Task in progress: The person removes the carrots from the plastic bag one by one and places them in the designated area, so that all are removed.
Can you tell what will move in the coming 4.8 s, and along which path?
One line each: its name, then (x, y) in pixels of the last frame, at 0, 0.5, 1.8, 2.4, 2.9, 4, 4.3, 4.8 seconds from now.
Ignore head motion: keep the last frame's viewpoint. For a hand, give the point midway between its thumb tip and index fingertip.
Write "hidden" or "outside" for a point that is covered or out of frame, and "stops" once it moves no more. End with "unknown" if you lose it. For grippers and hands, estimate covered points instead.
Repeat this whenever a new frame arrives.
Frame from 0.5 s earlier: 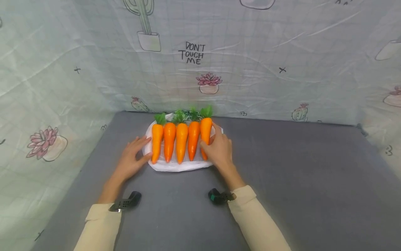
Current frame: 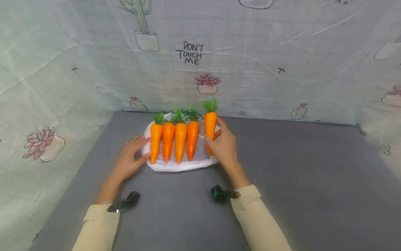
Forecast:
orange toy carrot: (210, 130) (217, 128) (230, 135) (229, 138) (227, 139) stops
right hand: (210, 126) (217, 124) (231, 130) (230, 132) (228, 133) (230, 132) (234, 129) (223, 127)

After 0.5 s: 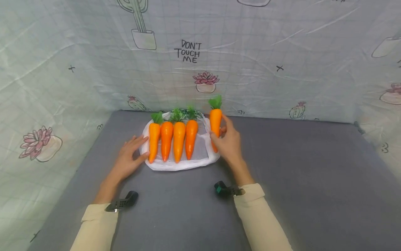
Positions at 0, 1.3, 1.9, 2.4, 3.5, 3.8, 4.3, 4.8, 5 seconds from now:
orange toy carrot: (216, 127) (228, 134) (228, 137) (226, 137) stops
right hand: (216, 123) (229, 129) (229, 131) (227, 132) (229, 131) (233, 128) (221, 126) (202, 128) (196, 130)

